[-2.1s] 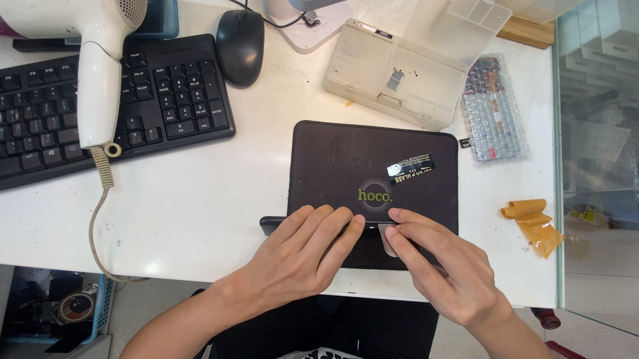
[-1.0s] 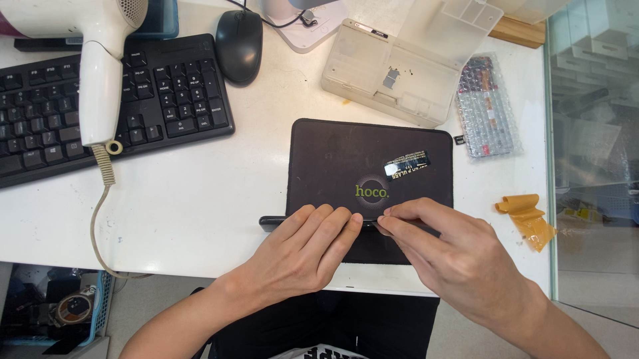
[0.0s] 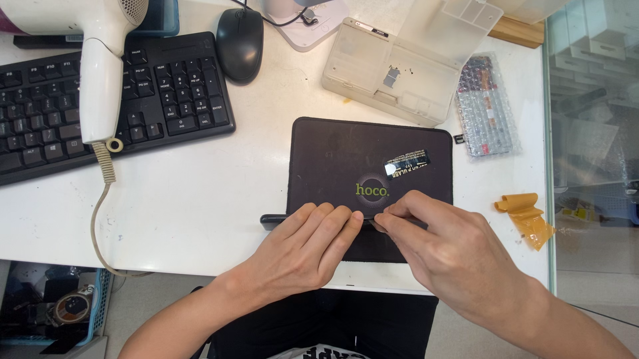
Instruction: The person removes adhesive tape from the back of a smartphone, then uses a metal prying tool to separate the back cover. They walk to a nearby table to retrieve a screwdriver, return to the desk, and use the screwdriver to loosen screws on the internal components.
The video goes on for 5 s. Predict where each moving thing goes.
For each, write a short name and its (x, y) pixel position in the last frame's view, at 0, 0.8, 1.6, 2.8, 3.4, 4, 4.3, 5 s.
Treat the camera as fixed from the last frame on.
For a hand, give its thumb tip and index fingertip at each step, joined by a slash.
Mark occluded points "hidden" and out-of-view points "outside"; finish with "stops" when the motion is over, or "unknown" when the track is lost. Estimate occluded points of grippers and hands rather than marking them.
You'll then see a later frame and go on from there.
thin metal prying tool: (377, 224) (374, 222) (367, 209) (373, 206) (363, 206) (366, 201) (367, 215) (411, 239)
right hand: (386, 235)/(380, 220) (380, 236)/(383, 222) (374, 216)/(375, 209) (383, 219)/(364, 204) (371, 215)/(361, 202) (370, 211)/(370, 204) (370, 220)/(363, 210) (409, 231)/(423, 227)

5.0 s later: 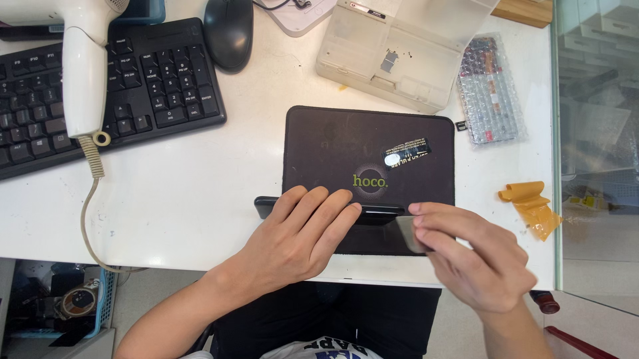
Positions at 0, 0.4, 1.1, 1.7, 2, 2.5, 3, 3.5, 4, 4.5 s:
thin metal prying tool: (409, 234) (391, 228) (386, 227) (384, 222) (382, 214) (374, 208) (373, 202) (368, 199) (374, 193) (372, 194)
left hand: (333, 222)/(350, 201) (336, 224)/(350, 201) (341, 225)/(354, 205) (341, 224)/(353, 205) (341, 224)/(352, 205) (342, 221)/(353, 203) (337, 215)/(351, 199) (338, 216)/(347, 207) (336, 218)/(358, 201) (344, 221)/(363, 208)
right hand: (409, 225)/(423, 223) (395, 224)/(395, 223) (394, 227)/(390, 222) (392, 224)/(394, 215) (393, 225)/(392, 217) (381, 214)/(383, 206) (372, 213)/(379, 199) (367, 211)/(368, 197) (398, 213)/(373, 174) (407, 174)/(414, 163)

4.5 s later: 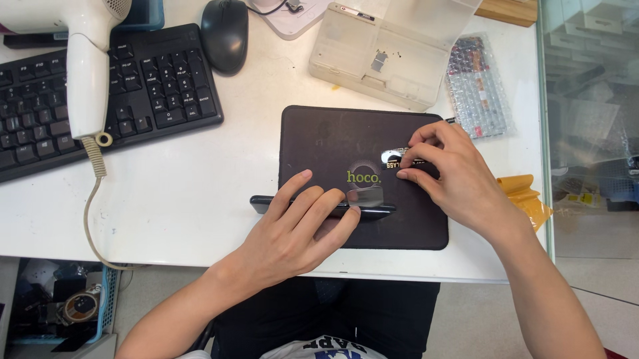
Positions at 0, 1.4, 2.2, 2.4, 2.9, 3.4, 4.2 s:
small black printed plastic card: (401, 158) (406, 213) (407, 209) (403, 207) (402, 206) (401, 216) (394, 217)
left hand: (338, 223)/(356, 211) (333, 226)/(352, 212) (334, 225)/(351, 211) (332, 223)/(348, 208) (335, 223)/(348, 212) (334, 225)/(346, 204) (336, 232)/(347, 200)
right hand: (400, 177)/(406, 167) (394, 224)/(388, 208) (389, 223)/(379, 208) (390, 225)/(375, 208) (385, 226)/(363, 206) (411, 231)/(375, 217) (407, 226)/(390, 211)

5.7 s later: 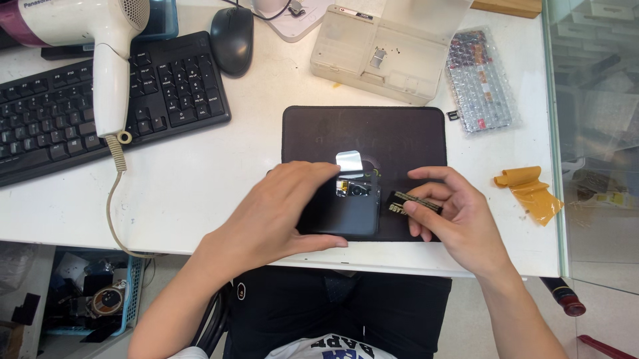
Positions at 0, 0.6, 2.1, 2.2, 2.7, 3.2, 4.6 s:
black smartphone: (324, 202) (327, 191) (327, 191) (328, 191) (332, 211) (349, 204) (349, 204)
black phone back cover: (327, 209) (303, 214) (395, 222) (416, 206) (481, 173) (493, 131) (472, 119)
thin metal prying tool: (348, 164) (348, 164) (348, 164) (348, 164) (348, 164) (334, 167) (267, 18)
small black printed plastic card: (413, 204) (439, 187) (462, 166) (462, 166) (462, 166) (462, 166) hidden
left hand: (339, 248)/(332, 170) (265, 171)/(341, 183) (331, 219)/(336, 191) (327, 216)/(317, 156) (317, 236)/(326, 176) (346, 235)/(341, 174) (294, 202)/(299, 180)
right hand: (408, 205)/(410, 178) (431, 187)/(439, 158) (436, 202)/(431, 206) (457, 195)/(453, 194) (524, 170)/(517, 178) (546, 133)/(535, 143) (473, 281)/(471, 260)

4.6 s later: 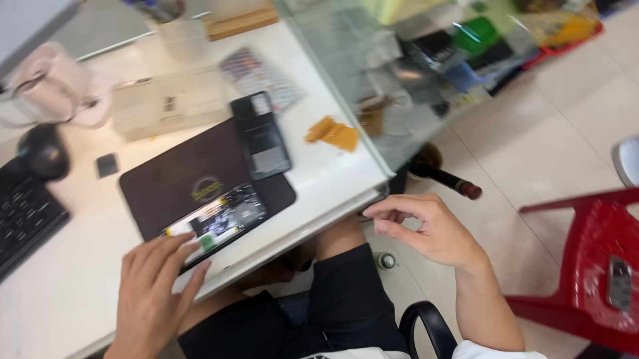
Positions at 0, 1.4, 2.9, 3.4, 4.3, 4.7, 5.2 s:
left hand: (205, 266)/(194, 246) (242, 214)/(223, 170) (560, 237)/(508, 180) unknown
right hand: (380, 228)/(369, 214) (482, 243)/(478, 237) (590, 240)/(543, 197) unknown

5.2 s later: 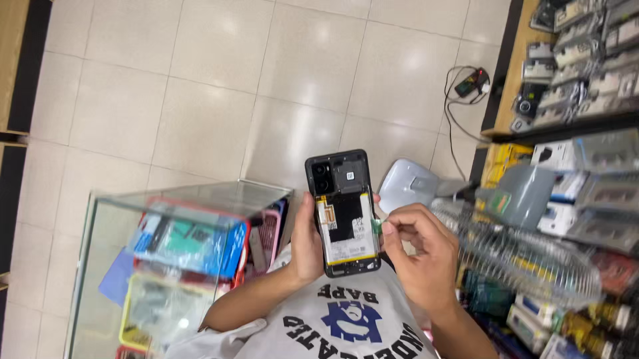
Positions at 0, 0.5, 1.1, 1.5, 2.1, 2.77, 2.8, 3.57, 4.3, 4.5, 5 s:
black smartphone: (343, 212) (355, 229) (354, 216) (339, 227) (262, 260) (201, 196) (198, 197) (288, 283) outside outside outside
gray and blue electric screwdriver: hidden hidden hidden hidden (39, 113) (180, 113) (178, 112) (286, 154) outside outside outside
left hand: (307, 191)/(372, 196) (319, 202)/(371, 202) (356, 205)/(372, 194) (339, 212)/(358, 197) (268, 250)/(283, 219) (221, 201)/(236, 171) (218, 202)/(234, 171) (292, 306)/(264, 257) outside outside outside
right hand: (384, 226)/(387, 225) (363, 250)/(383, 235) (388, 218)/(390, 208) (391, 202)/(392, 192) (242, 135)/(234, 129) (191, 103)/(184, 108) (189, 101)/(184, 104) (301, 146)/(274, 153) outside outside outside

